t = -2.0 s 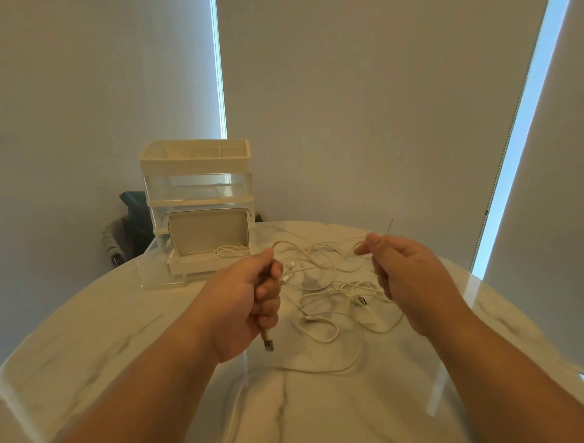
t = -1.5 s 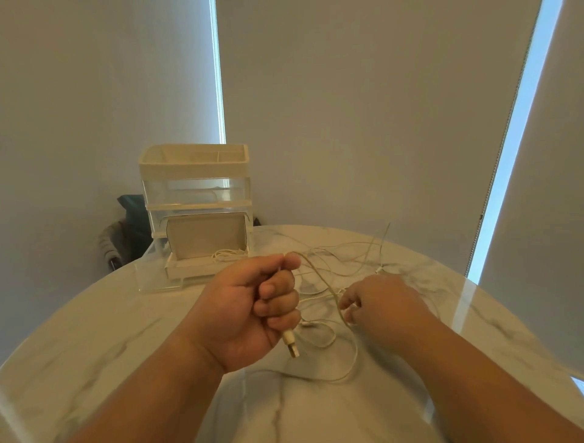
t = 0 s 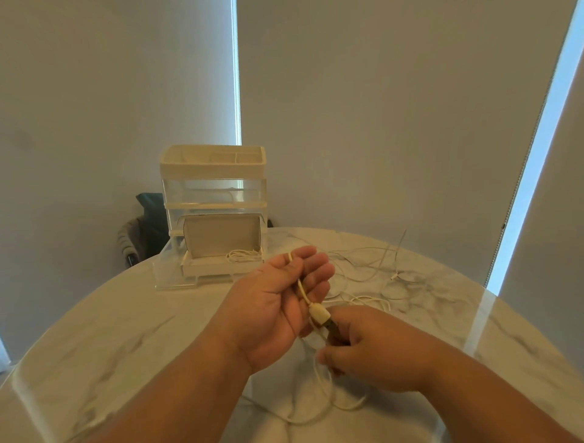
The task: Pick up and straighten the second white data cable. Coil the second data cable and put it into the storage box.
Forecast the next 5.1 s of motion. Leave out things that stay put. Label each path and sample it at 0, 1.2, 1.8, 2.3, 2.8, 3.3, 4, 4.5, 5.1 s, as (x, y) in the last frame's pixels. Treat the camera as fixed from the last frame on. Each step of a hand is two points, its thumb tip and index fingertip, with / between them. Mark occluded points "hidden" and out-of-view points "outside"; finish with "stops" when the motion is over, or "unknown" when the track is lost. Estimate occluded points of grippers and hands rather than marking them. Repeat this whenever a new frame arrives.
white USB data cable: (321, 340) (320, 329) (348, 331) (354, 306) (356, 290) (372, 280) (391, 272) (370, 265) (310, 288)
left hand: (304, 260)/(322, 250) (288, 248)/(313, 250) (337, 295)/(330, 314) (310, 283)/(304, 302) (317, 284)/(295, 306) (312, 271)/(292, 301) (346, 308)/(324, 337) (330, 279)/(303, 309) (310, 268)/(289, 298)
right hand: (315, 351)/(304, 346) (320, 346)/(308, 340) (329, 301)/(324, 304) (366, 280)/(361, 261) (368, 271)/(363, 264) (403, 286)/(370, 234) (391, 239)/(387, 254) (368, 251)/(359, 277) (369, 354)/(359, 352)

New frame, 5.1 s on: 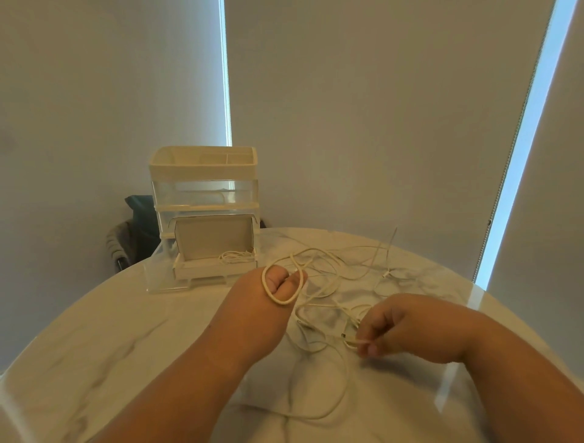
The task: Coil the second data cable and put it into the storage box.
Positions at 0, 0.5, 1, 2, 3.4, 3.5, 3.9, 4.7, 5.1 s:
white USB data cable: (304, 288) (306, 247) (339, 256) (336, 276) (328, 319) (332, 320) (350, 297) (316, 279) (323, 293)
left hand: (304, 268)/(283, 298) (301, 267)/(279, 298) (349, 296)/(331, 344) (282, 238)/(287, 272) (300, 261)/(317, 245) (311, 275)/(336, 261) (321, 278)/(323, 299) (321, 289)/(310, 323) (341, 321)/(321, 348)
right hand: (363, 351)/(352, 349) (377, 261)/(371, 260) (482, 233)/(444, 208) (350, 265)/(344, 273) (313, 319)/(309, 338) (311, 312)/(312, 334) (348, 271)/(331, 315) (432, 232)/(404, 221) (326, 307)/(306, 286)

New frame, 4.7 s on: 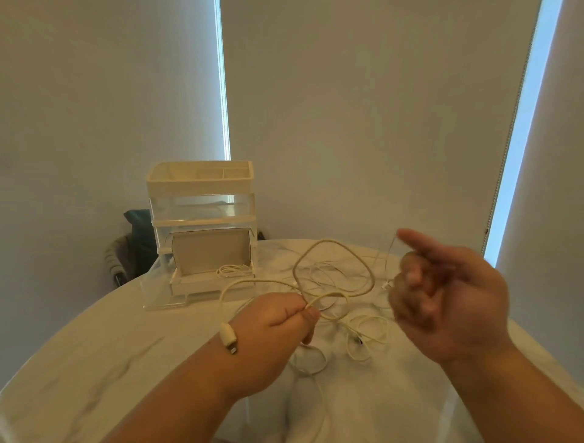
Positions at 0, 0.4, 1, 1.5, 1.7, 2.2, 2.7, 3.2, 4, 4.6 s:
white USB data cable: (310, 294) (317, 308) (315, 280) (305, 285) (307, 292) (312, 296) (306, 295) (290, 292) (295, 298) (287, 297)
left hand: (316, 304)/(305, 340) (335, 337)/(315, 367) (309, 305)/(290, 336) (287, 264)/(284, 307) (290, 267)/(289, 310) (307, 274)/(304, 311) (287, 259)/(298, 272) (290, 264)/(303, 264) (294, 269)/(313, 263) (270, 262)/(299, 262)
right hand: (424, 245)/(396, 234) (322, 322)/(301, 301) (372, 262)/(354, 269) (340, 292)/(348, 325) (328, 299)/(347, 292) (352, 264)/(338, 285) (323, 312)/(317, 309) (347, 258)/(339, 291) (308, 322)/(294, 315) (290, 339)/(309, 347)

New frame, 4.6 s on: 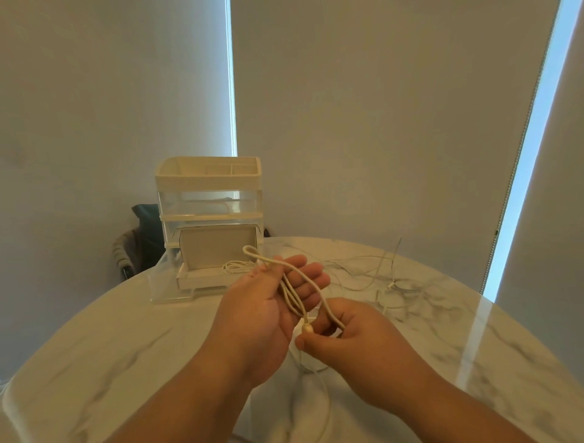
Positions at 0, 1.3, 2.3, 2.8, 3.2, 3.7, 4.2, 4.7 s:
white USB data cable: (294, 294) (312, 299) (324, 326) (283, 305) (300, 305) (273, 289) (268, 286) (308, 301)
left hand: (278, 259)/(306, 260) (311, 289)/(306, 317) (316, 280)/(330, 304) (265, 244)/(281, 239) (274, 237)/(278, 265) (264, 251)/(281, 239) (256, 249)/(267, 234) (312, 302)/(332, 296)
right hand: (297, 336)/(316, 344) (321, 304)/(321, 281) (330, 287)/(326, 307) (309, 312)/(287, 305) (306, 315)/(293, 328) (303, 350)/(280, 339) (297, 349)/(277, 351) (315, 317)/(317, 334)

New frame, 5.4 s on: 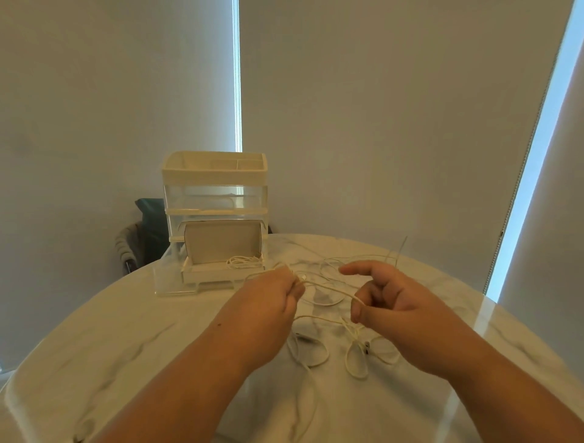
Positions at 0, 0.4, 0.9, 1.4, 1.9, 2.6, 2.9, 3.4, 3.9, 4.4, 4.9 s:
white USB data cable: (301, 290) (304, 276) (293, 268) (333, 308) (325, 302) (329, 306) (326, 297) (303, 271) (314, 281) (273, 271) (260, 264)
left hand: (303, 281)/(297, 298) (312, 267)/(301, 293) (297, 260)/(286, 287) (337, 328)/(312, 348) (329, 269)/(334, 310) (314, 261)/(314, 291) (306, 252)/(310, 284) (268, 231)/(273, 256) (293, 244)/(298, 272) (272, 234)/(291, 235) (257, 235)/(268, 219)
right hand: (346, 309)/(337, 280) (364, 282)/(354, 288) (362, 278)/(353, 285) (409, 245)/(333, 253) (337, 297)/(323, 300) (325, 304)/(311, 311) (311, 306)/(298, 311) (352, 273)/(333, 274) (335, 279)/(335, 281) (290, 353)/(278, 356) (297, 353)/(278, 350)

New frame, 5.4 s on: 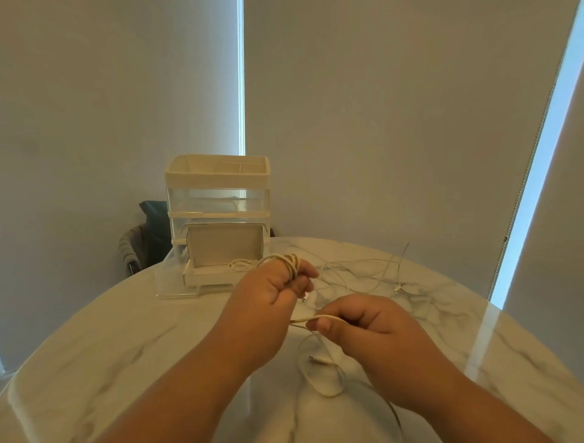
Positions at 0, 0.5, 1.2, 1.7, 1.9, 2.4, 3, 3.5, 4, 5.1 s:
white USB data cable: (290, 283) (265, 272) (311, 319) (322, 327) (326, 324) (327, 311) (320, 331) (326, 334) (322, 317) (327, 309)
left hand: (301, 276)/(320, 276) (261, 254)/(272, 239) (323, 294)/(339, 323) (331, 311)/(312, 337) (325, 296)/(319, 328) (314, 285)/(326, 292) (310, 289)/(324, 307) (320, 291)/(330, 307) (310, 281)/(322, 290) (298, 279)/(311, 290)
right hand: (313, 317)/(306, 326) (309, 356)/(298, 358) (348, 285)/(340, 287) (324, 310)/(310, 296) (323, 315)/(314, 309) (327, 303)/(316, 295) (323, 313)/(320, 330) (342, 294)/(327, 292) (320, 318)/(307, 317) (344, 286)/(331, 280)

